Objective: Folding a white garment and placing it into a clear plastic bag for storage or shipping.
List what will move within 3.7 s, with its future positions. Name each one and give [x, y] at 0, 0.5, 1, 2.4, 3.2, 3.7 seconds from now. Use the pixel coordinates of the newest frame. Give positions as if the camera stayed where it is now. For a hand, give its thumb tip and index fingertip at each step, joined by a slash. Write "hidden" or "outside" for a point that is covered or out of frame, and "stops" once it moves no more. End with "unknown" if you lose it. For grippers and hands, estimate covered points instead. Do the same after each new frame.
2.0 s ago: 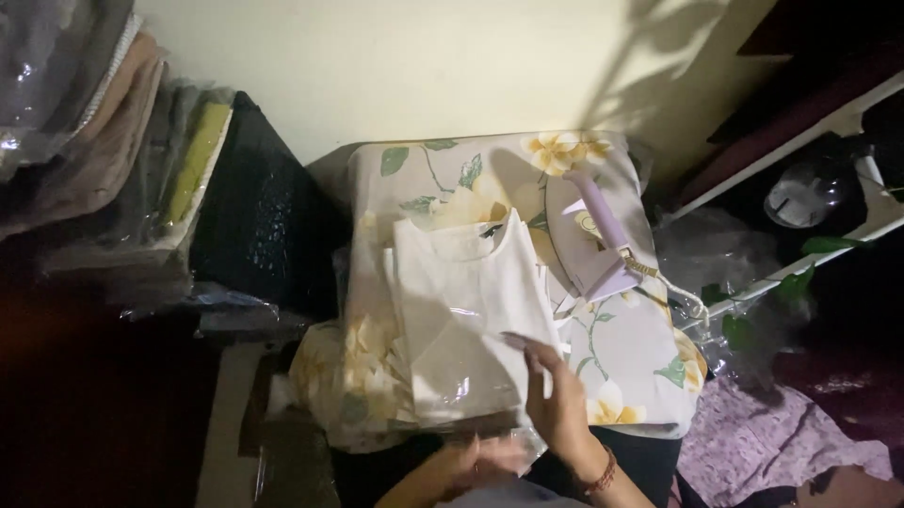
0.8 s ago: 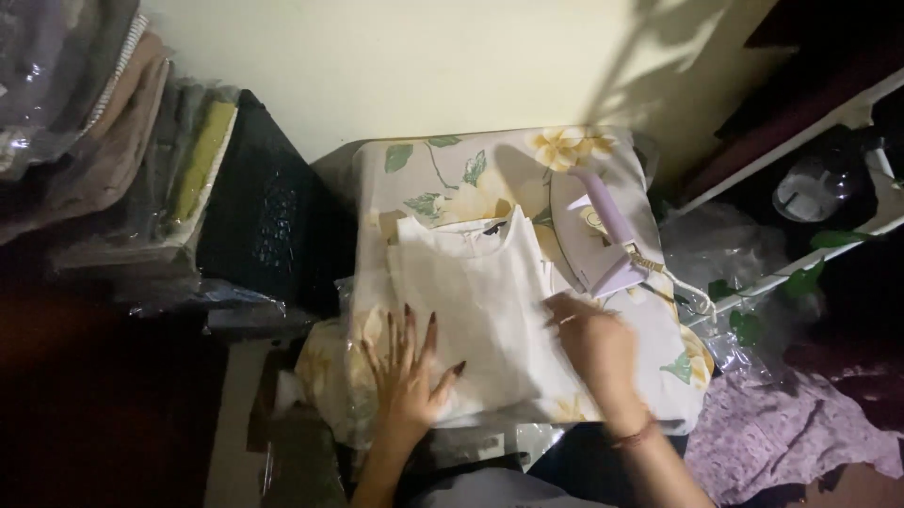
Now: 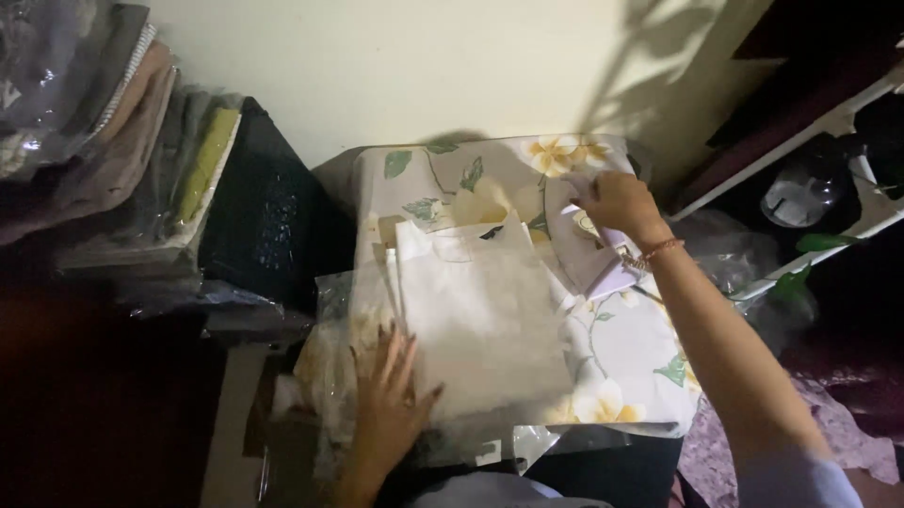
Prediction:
white blouse with lace sleeves: [477, 319] [477, 319] [477, 319] [494, 358] [590, 388] [574, 378]
lilac clothes iron: [588, 236] [621, 118] [612, 168] [601, 170] stops
clear plastic bag: [445, 364] [446, 360] [449, 231] stops
left hand: [444, 386]/[418, 335] [492, 455]/[489, 366] [397, 292]/[400, 261] [394, 324]/[412, 315] [442, 346]/[412, 320] [413, 325]/[402, 316]
right hand: [576, 195]/[601, 201] [630, 154]/[652, 151] [610, 220]/[629, 209] [525, 444]/[496, 401] [730, 407]/[748, 379] [710, 404]/[725, 376]

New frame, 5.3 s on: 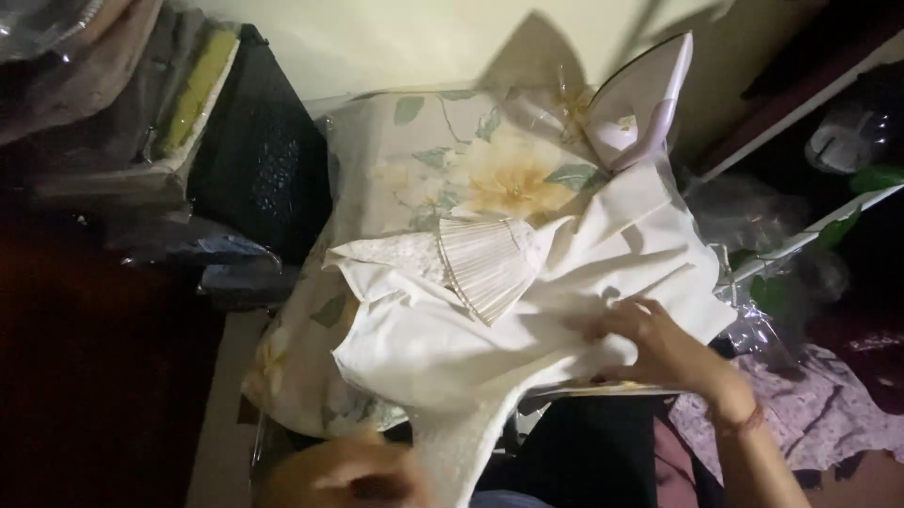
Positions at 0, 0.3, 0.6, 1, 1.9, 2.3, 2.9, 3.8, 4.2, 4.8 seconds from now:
white blouse with lace sleeves: [523, 310] [533, 345] [482, 318] [535, 312] [531, 319] [534, 317] [548, 233] [523, 279] stops
right hand: [593, 378]/[574, 331] [630, 427]/[614, 410] [736, 361]/[724, 363] [728, 334]/[712, 316] [726, 345]/[728, 347] [738, 306]/[738, 307] [789, 267]/[831, 249] [583, 297]/[576, 280] [605, 344]/[594, 329] [544, 219]/[528, 196]

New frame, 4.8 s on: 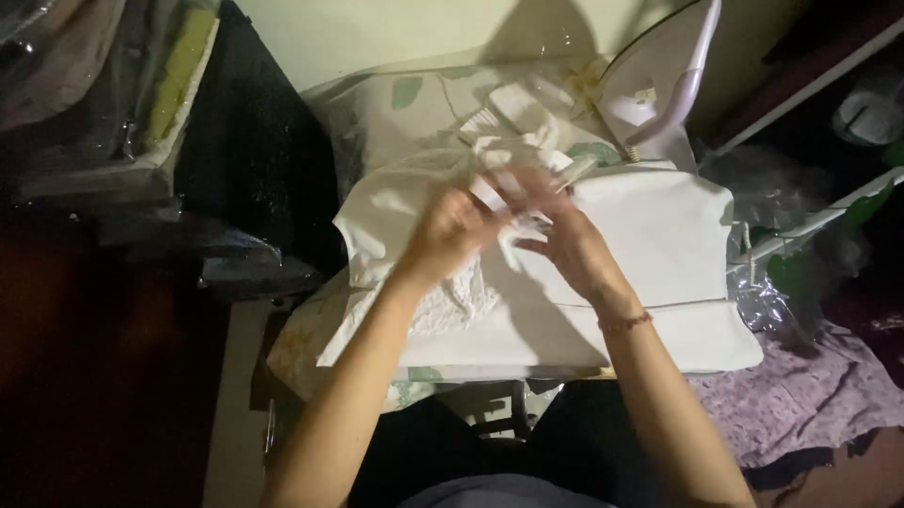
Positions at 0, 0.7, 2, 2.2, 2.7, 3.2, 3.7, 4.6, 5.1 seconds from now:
white blouse with lace sleeves: [537, 275] [534, 270] [543, 268] [543, 267] [539, 268] [541, 270] [539, 267] [540, 257] [536, 283]
left hand: [518, 218]/[527, 185] [408, 294]/[383, 259] [382, 315]/[369, 320] [402, 315]/[380, 324] [383, 338]/[365, 343] [393, 189]/[372, 180] [385, 176]/[367, 174] [333, 228]/[335, 213] [354, 270]/[356, 256]
right hand: [554, 208]/[536, 182] [584, 228]/[601, 170] [647, 263]/[659, 254] [646, 264]/[660, 265] [706, 268]/[708, 278] [694, 176]/[685, 155] [683, 217]/[694, 199] [783, 240]/[777, 237] [675, 238]/[663, 211]

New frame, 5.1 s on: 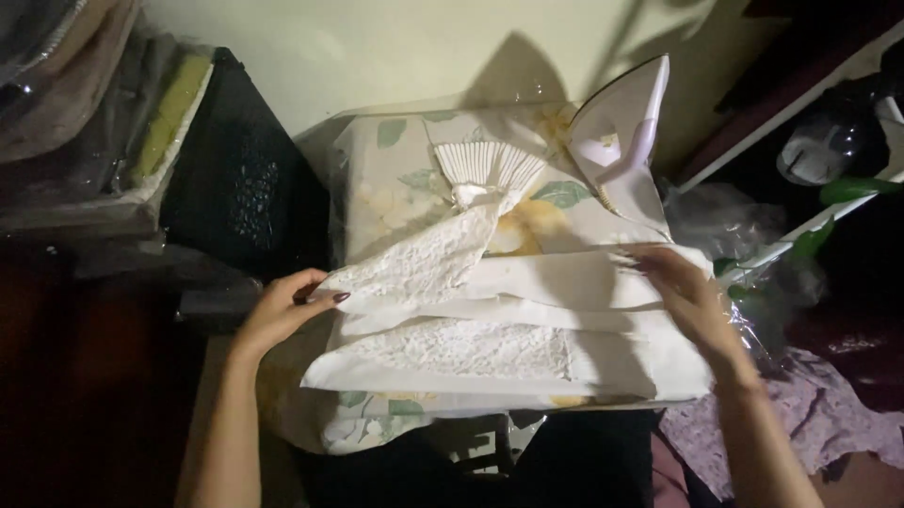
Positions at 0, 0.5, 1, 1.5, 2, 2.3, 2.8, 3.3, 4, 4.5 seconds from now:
white blouse with lace sleeves: [516, 313] [516, 317] [515, 333] [518, 318] [514, 321] [515, 318] [514, 321] [517, 323] [516, 304] [514, 304]
left hand: [339, 302]/[341, 288] [333, 303]/[337, 281] [308, 301]/[315, 306] [323, 241]/[308, 229] [322, 246]/[323, 252] [319, 265]/[325, 252] [311, 256]/[312, 264] [325, 261]/[325, 267] [352, 236]/[353, 234] [349, 267]/[344, 257]
right hand: [642, 270]/[630, 245] [514, 208]/[514, 200] [538, 430]/[500, 411] [636, 305]/[609, 297] [673, 307]/[688, 287] [698, 270]/[711, 270] [687, 280]/[679, 278] [701, 308]/[691, 319] [696, 242]/[700, 245] [677, 268]/[684, 264]

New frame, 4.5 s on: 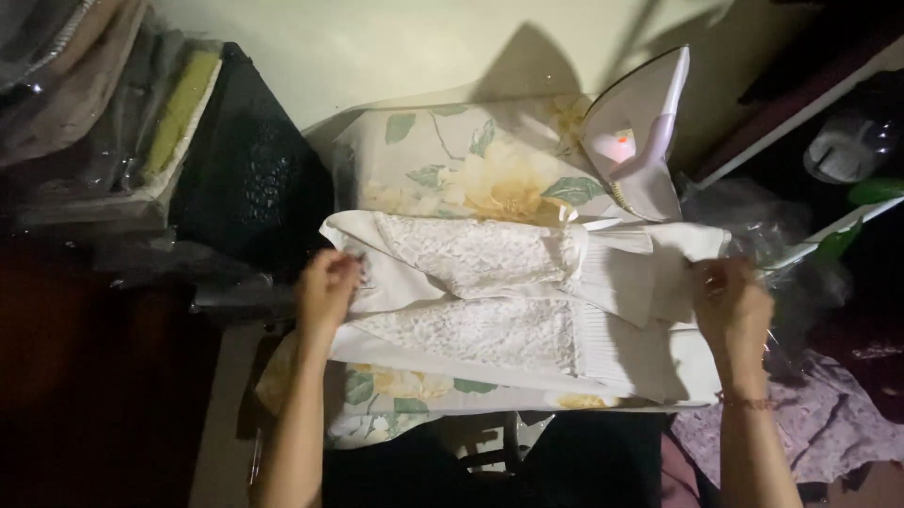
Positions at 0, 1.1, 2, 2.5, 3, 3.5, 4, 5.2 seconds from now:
white blouse with lace sleeves: [525, 303] [531, 303] [532, 309] [535, 304] [538, 321] [532, 308] stops
left hand: [359, 264]/[354, 254] [454, 285]/[457, 258] [416, 355]/[409, 339] [426, 355]/[434, 348] [426, 366]/[430, 365] [415, 342]/[417, 334] [403, 348]/[396, 333] [448, 292]/[446, 282]
right hand: [697, 269]/[705, 265] [711, 291]/[735, 269] [707, 392]/[702, 379] [762, 340]/[758, 336] [821, 356]/[818, 368] [715, 305]/[713, 286] [617, 280]/[613, 266] [661, 285]/[660, 279]

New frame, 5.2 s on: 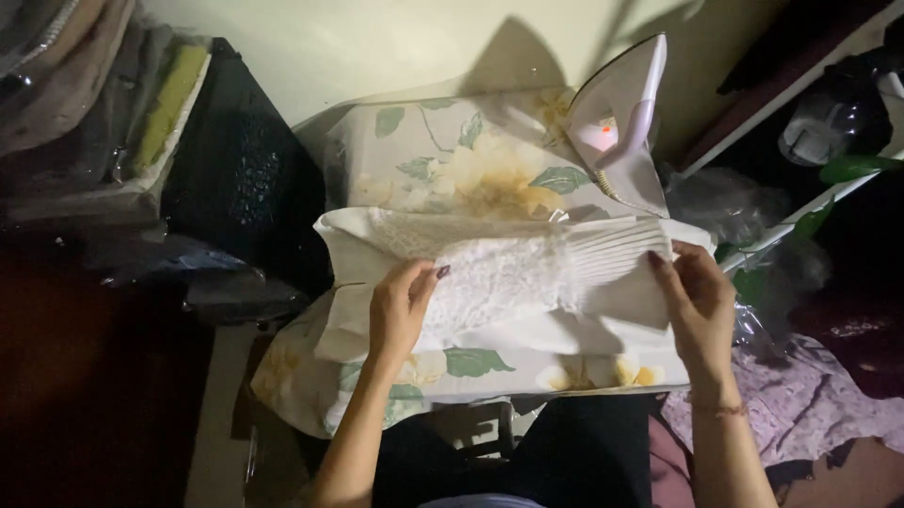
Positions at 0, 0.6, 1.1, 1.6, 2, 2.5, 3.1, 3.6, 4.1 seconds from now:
white blouse with lace sleeves: [520, 286] [519, 290] [521, 286] [511, 285] [506, 286] [504, 288] [473, 285] [577, 277] [618, 289]
left hand: [437, 277]/[436, 268] [379, 336]/[362, 343] [363, 343]/[346, 349] [312, 347]/[297, 340] [315, 362]/[307, 349] [318, 346]/[301, 335] [302, 358]/[267, 331] [658, 372]/[674, 347] [586, 306]/[573, 246]
right hand: [642, 263]/[641, 258] [644, 304]/[647, 268] [680, 276]/[683, 264] [369, 230]/[372, 206] [328, 223]/[321, 206] [323, 224]/[327, 216] [249, 187]/[255, 184] [606, 168]/[610, 141] [714, 177]/[715, 169]

